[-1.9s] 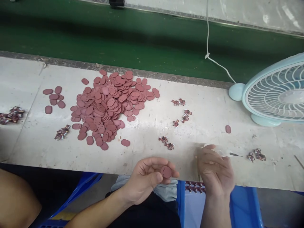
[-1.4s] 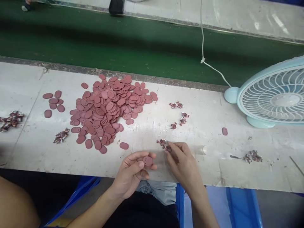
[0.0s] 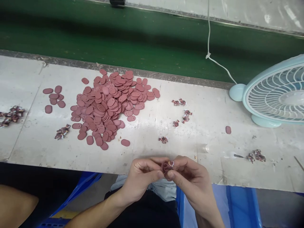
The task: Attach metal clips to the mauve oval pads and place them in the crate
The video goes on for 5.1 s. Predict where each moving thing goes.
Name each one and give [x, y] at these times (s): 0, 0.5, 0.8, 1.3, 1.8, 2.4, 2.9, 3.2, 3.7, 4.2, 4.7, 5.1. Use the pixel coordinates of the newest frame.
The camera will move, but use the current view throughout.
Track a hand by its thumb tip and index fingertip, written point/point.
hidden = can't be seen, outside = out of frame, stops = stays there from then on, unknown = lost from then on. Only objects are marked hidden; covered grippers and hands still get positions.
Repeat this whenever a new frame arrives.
clear glue bottle: [218, 151] [218, 151] [218, 151] [218, 151] [218, 151] [218, 151] [218, 151] [218, 151] [218, 151] [221, 155] [206, 173] [204, 174]
mauve oval pad: [166, 168] [167, 167] [192, 172] [196, 178] [243, 207] [212, 189] [209, 187] [210, 188] hidden hidden hidden hidden
small metal clip: [170, 165] [171, 164] [197, 171] [206, 182] [255, 213] [216, 190] [212, 188] [214, 189] hidden hidden hidden hidden
small bunch of mauve oval pads: hidden hidden [112, 129] [142, 133] [151, 131] [141, 134] stops
mauve oval pad: hidden hidden hidden hidden hidden [149, 147] [153, 156] [155, 162] [167, 183] [167, 171] [168, 169] [167, 169]
left hand: [165, 172]/[163, 173] [162, 172]/[163, 170] [122, 153]/[122, 140] [147, 168]/[149, 144] [157, 136]/[160, 132] [155, 148]/[154, 142] [151, 155]/[154, 150] [154, 162]/[150, 163] [167, 180]/[160, 180] [165, 175]/[169, 164] [168, 179]/[169, 159] [166, 168]/[165, 158]
right hand: [169, 172]/[170, 169] [171, 170]/[171, 165] [195, 173]/[194, 169] [200, 182]/[197, 175] [247, 210]/[246, 206] [212, 187]/[213, 186] [209, 185]/[212, 184] [212, 185]/[214, 184] [248, 194]/[232, 186] [236, 153]/[223, 148] [217, 172]/[197, 165] [213, 174]/[195, 167]

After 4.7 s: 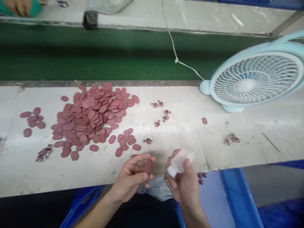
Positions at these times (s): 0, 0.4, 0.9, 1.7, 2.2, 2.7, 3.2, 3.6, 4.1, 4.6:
clear glue bottle: [181, 162] [180, 164] [192, 169] [188, 176] [190, 181] [189, 182] [186, 181] [183, 160] [181, 142] [181, 142]
mauve oval pad: [149, 167] [149, 167] [157, 171] [153, 171] [152, 171] [152, 171] [152, 172] [147, 169] [132, 162] [143, 166]
small metal clip: [148, 141] [148, 141] [148, 141] [148, 141] [148, 141] [148, 141] [148, 141] [148, 141] [146, 141] [150, 164]
left hand: [149, 176]/[149, 158] [147, 166]/[147, 157] [154, 174]/[155, 164] [151, 172]/[152, 164] [149, 173]/[152, 165] [149, 173]/[152, 165] [150, 175]/[152, 167] [145, 170]/[147, 164] [127, 163]/[131, 156] [138, 171]/[138, 162]
right hand: [185, 159]/[173, 157] [184, 161]/[172, 159] [185, 166]/[180, 161] [176, 174]/[176, 165] [178, 177]/[176, 167] [175, 180]/[176, 167] [169, 178]/[172, 166] [192, 141]/[183, 136] [148, 144]/[142, 137] [148, 168]/[146, 163]

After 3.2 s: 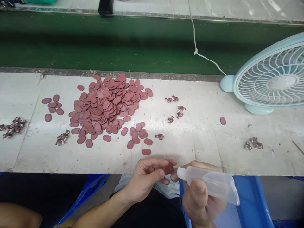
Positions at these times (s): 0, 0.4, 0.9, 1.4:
clear glue bottle: [209, 182] [204, 160] [201, 141] [201, 141]
mauve oval pad: [168, 168] [162, 164] [145, 155] [158, 161]
small metal clip: [160, 136] [160, 136] [158, 136] [164, 160]
left hand: [166, 171]/[168, 163] [159, 165]/[162, 159] [141, 155]/[144, 150] [153, 165]/[153, 156]
right hand: [188, 177]/[192, 165] [212, 141]/[202, 135] [161, 139]/[155, 132] [164, 164]/[163, 158]

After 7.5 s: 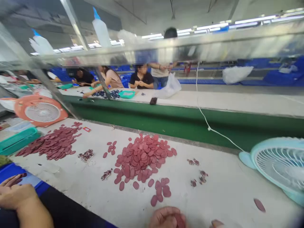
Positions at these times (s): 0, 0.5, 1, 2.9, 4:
clear glue bottle: hidden outside outside outside [247, 227]
bunch of metal clips: [198, 173] [198, 173] [198, 173] [198, 173] [193, 164]
left hand: [166, 204]/[169, 193] [179, 221]/[182, 214] outside/[186, 213] outside/[184, 214] [172, 217]/[174, 210]

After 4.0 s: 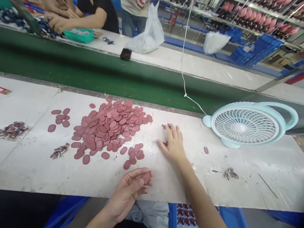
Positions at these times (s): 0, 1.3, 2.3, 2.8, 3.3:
mauve oval pad: [146, 178] [146, 180] [154, 186] [156, 184] [161, 186]
bunch of metal clips: [168, 129] [170, 153] stops
small metal clip: hidden [164, 166] [158, 184] [159, 181] [164, 182]
left hand: [144, 178]/[147, 171] [146, 182]/[148, 173] [153, 187]/[151, 190] [154, 187]/[154, 190] [150, 190]/[152, 183]
right hand: [160, 140]/[166, 127] [163, 168]/[163, 167] [158, 190]/[152, 180] [158, 187]/[155, 180] [166, 188]/[165, 182]

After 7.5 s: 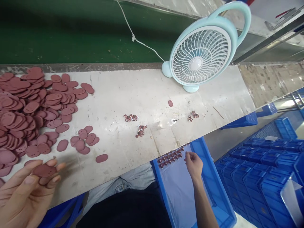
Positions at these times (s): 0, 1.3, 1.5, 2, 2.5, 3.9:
clear glue bottle: [166, 124] [156, 151] [157, 148] [155, 161] [157, 162] [170, 120]
mauve oval pad: [44, 170] [108, 166] [105, 165] [109, 166] [105, 169] [101, 165]
left hand: [44, 167]/[42, 163] [101, 160]/[108, 156] [105, 168]/[109, 152] [105, 172]/[112, 155] [101, 174]/[110, 158] [97, 168]/[103, 156]
right hand: [187, 151]/[186, 154] [143, 157]/[134, 150] [139, 156]/[134, 149] [125, 168]/[127, 154] [127, 166]/[128, 155] [170, 120]/[164, 116]

